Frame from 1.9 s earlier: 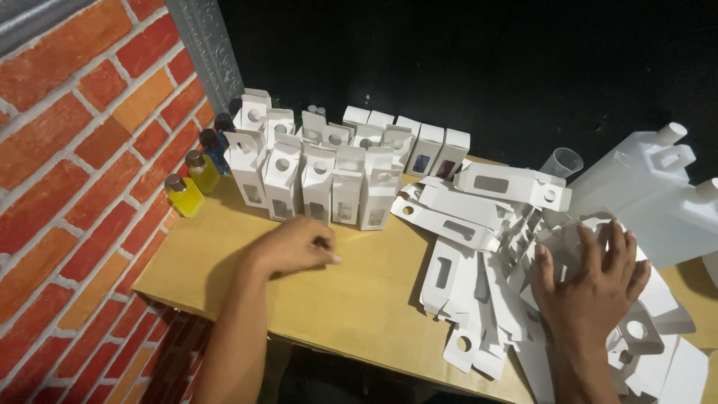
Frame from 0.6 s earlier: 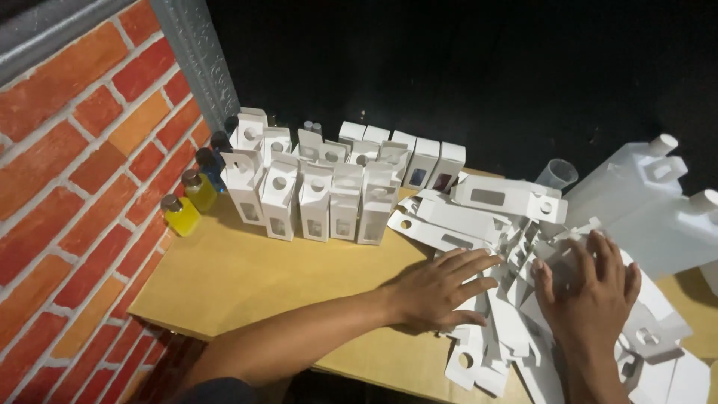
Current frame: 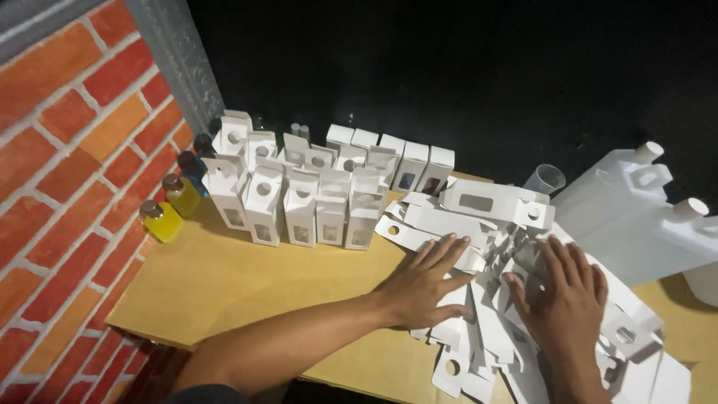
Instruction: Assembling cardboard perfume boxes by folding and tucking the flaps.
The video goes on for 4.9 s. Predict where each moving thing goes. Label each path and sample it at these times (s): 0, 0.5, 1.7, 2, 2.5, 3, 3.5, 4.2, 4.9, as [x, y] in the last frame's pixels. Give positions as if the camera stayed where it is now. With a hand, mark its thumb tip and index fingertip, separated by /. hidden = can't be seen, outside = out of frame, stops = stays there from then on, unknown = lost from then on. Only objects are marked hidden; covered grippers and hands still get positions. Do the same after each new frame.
white cardboard perfume box with window: hidden hidden [495, 300] [489, 312] [477, 310] [491, 294] [506, 291] [481, 283] [510, 308]
left hand: [467, 313]/[477, 274] [472, 314]/[479, 268] [482, 358]/[482, 332] [481, 343]/[465, 298] [468, 325]/[483, 304] [479, 339]/[494, 341] [466, 334]/[485, 324] [467, 326]/[449, 243] [471, 316]/[491, 293]
right hand: [506, 278]/[541, 240] [496, 288]/[505, 255] [480, 307]/[531, 263] [474, 323]/[501, 269] [485, 292]/[500, 260] [528, 318]/[500, 265] [529, 312]/[510, 269] [501, 291]/[502, 274] [478, 336]/[512, 280]

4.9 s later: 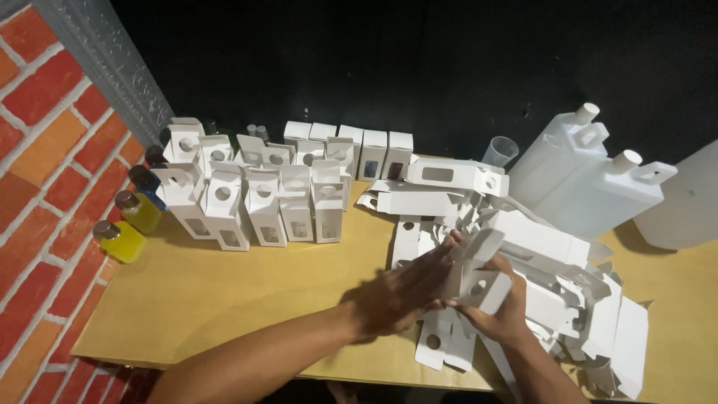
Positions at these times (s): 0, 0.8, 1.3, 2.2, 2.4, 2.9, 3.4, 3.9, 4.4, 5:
white cardboard perfume box with window: [471, 275] [462, 287] [460, 295] [446, 287] [443, 288] [441, 287] [433, 273] [431, 277] [436, 264] [447, 254]
left hand: [438, 289]/[448, 262] [448, 316]/[435, 286] [425, 295]/[419, 279] [417, 294]/[428, 257] [417, 276]/[425, 253] [424, 285]/[420, 250] [421, 295]/[408, 239] [413, 294]/[400, 243] [436, 299]/[404, 251] [407, 267]/[414, 246]
right hand: [446, 306]/[471, 248] [451, 297]/[475, 251] [484, 256]/[467, 231] [454, 302]/[478, 288] [445, 307]/[474, 287] [443, 308]/[454, 314] [444, 300]/[447, 302] [450, 287]/[471, 247] [449, 284]/[461, 241] [456, 280]/[474, 221]

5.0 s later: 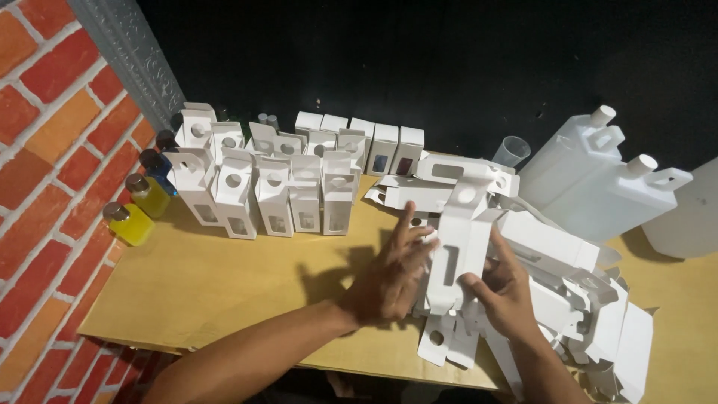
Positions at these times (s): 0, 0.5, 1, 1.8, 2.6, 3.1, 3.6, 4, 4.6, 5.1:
white cardboard perfume box with window: [458, 251] [453, 259] [447, 268] [445, 257] [453, 252] [442, 265] [435, 261] [426, 263] [411, 253] [410, 252]
left hand: [417, 262]/[428, 241] [434, 273]/[439, 271] [421, 274]/[418, 268] [421, 268]/[397, 225] [435, 296]/[387, 215] [426, 291]/[451, 273] [431, 283]/[432, 222] [424, 302]/[449, 313] [423, 288]/[433, 312] [425, 290]/[432, 295]
right hand: [465, 277]/[485, 220] [477, 273]/[481, 223] [481, 273]/[495, 247] [488, 273]/[481, 272] [506, 258]/[497, 274] [476, 267]/[464, 275] [458, 311]/[455, 238] [441, 311]/[463, 238] [463, 309]/[473, 273] [489, 287]/[477, 265]

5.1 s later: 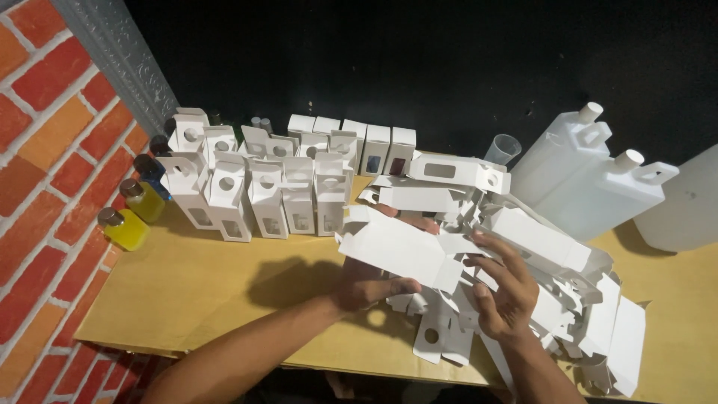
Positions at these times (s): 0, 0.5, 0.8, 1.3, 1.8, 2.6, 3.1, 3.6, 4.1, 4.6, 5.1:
white cardboard perfume box with window: [402, 251] [412, 263] [411, 249] [420, 263] [422, 267] [435, 285] [449, 284] [441, 268] [453, 266] [437, 264] [429, 252]
left hand: [418, 288]/[425, 293] [407, 284]/[427, 233] [404, 258]/[422, 230] [420, 282]/[433, 263] [418, 292]/[420, 245] [422, 291]/[436, 249] [424, 285]/[437, 259] [401, 270]/[440, 276] [421, 277]/[420, 257] [413, 275]/[387, 287] [414, 270]/[381, 290]
right hand: [480, 284]/[468, 262] [456, 299]/[470, 261] [446, 293]/[464, 270] [454, 310]/[467, 289] [473, 302]/[474, 289] [449, 272]/[453, 249] [437, 282]/[458, 251] [457, 317]/[465, 261] [458, 292]/[490, 269] [466, 284]/[476, 279] [428, 296]/[454, 270]

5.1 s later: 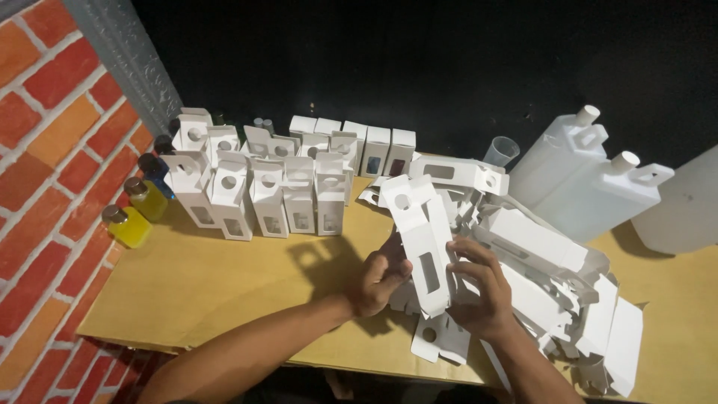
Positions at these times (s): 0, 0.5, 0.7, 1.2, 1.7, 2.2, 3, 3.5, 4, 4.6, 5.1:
white cardboard perfume box with window: [426, 249] [424, 249] [422, 251] [426, 249] [442, 257] [450, 281] [451, 286] [448, 284] [443, 273] [421, 272] [420, 287]
left hand: [412, 267]/[379, 287] [412, 267]/[417, 235] [414, 266]/[417, 223] [410, 251]/[412, 225] [422, 285]/[423, 245] [402, 316]/[423, 254] [427, 294]/[436, 268] [430, 286]/[434, 264] [414, 291]/[423, 241] [408, 267]/[399, 221] [408, 265]/[414, 240]
right hand: [426, 293]/[452, 266] [429, 336]/[445, 268] [422, 338]/[441, 273] [420, 320]/[445, 267] [446, 288]/[468, 255] [445, 287]/[477, 261] [442, 302]/[452, 279] [439, 306]/[463, 267] [442, 288]/[471, 264] [457, 270]/[456, 248] [421, 297]/[439, 278]

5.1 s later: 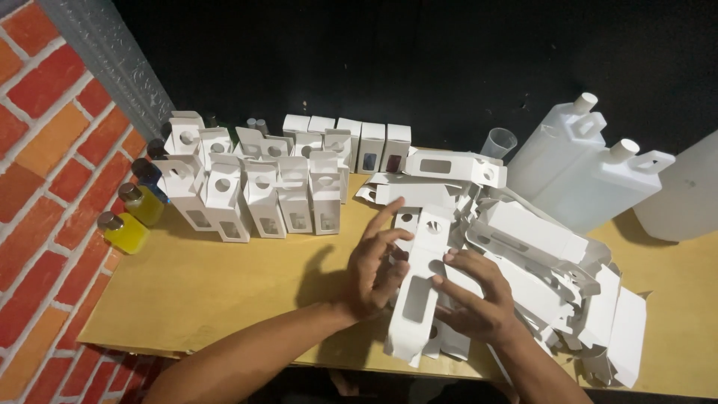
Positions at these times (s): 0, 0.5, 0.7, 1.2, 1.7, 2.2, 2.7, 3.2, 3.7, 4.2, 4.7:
white cardboard perfume box with window: [418, 286] [464, 277] [472, 281] [460, 279] [440, 274] [444, 270] [451, 286] stops
left hand: [404, 265]/[411, 239] [435, 311]/[431, 274] [433, 315]/[432, 276] [427, 294]/[431, 265] [406, 285]/[395, 275] [430, 294]/[411, 272] [426, 292]/[438, 293] [429, 302]/[425, 291] [428, 312]/[429, 294] stops
right hand: [420, 296]/[438, 277] [447, 298]/[481, 263] [441, 297]/[478, 266] [448, 301]/[473, 262] [462, 289]/[476, 282] [449, 289]/[473, 280] [451, 306]/[478, 288] [442, 303]/[461, 285] [441, 311]/[450, 286] [452, 308]/[481, 284] [445, 302]/[468, 288]

